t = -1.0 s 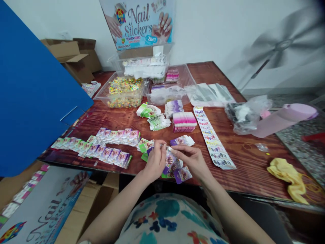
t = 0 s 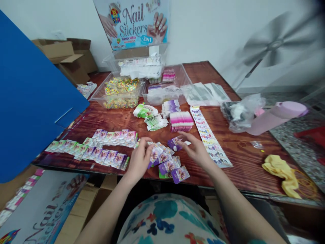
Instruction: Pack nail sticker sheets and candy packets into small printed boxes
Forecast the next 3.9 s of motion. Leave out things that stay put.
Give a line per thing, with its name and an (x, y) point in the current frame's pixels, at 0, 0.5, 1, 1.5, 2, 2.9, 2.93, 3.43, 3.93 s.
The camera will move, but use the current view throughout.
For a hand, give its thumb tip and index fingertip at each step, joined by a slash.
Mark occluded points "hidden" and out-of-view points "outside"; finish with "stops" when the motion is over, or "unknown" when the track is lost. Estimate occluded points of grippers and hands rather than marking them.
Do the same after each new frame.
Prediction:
small folded printed box: (149, 144) (140, 136) (136, 136) (132, 136) stops
flat purple printed box: (178, 143) (179, 142) (181, 117) (169, 106) (173, 105) stops
bunch of purple and green flat boxes: (162, 159) (162, 159) (162, 159) (162, 159) (156, 154) (156, 136) (155, 135) (155, 132) (152, 128)
flat purple printed box: (180, 175) (180, 175) (180, 175) (180, 175) (180, 175) (171, 149) (171, 148) (180, 155) (180, 155)
left hand: (153, 144)/(153, 143) (142, 136)/(143, 136) (145, 134)/(146, 139) (147, 137)/(147, 140) (149, 153)/(142, 141) (159, 136)/(148, 126) (158, 135)/(147, 125) (156, 132)/(146, 123) (163, 127)/(160, 117)
right hand: (177, 144)/(174, 135) (180, 148)/(181, 140) (183, 120)/(183, 119) (170, 105)/(170, 103) (180, 164)/(174, 139) (167, 151)/(165, 134) (166, 150)/(165, 134) (180, 128)/(179, 125) (186, 118)/(186, 120)

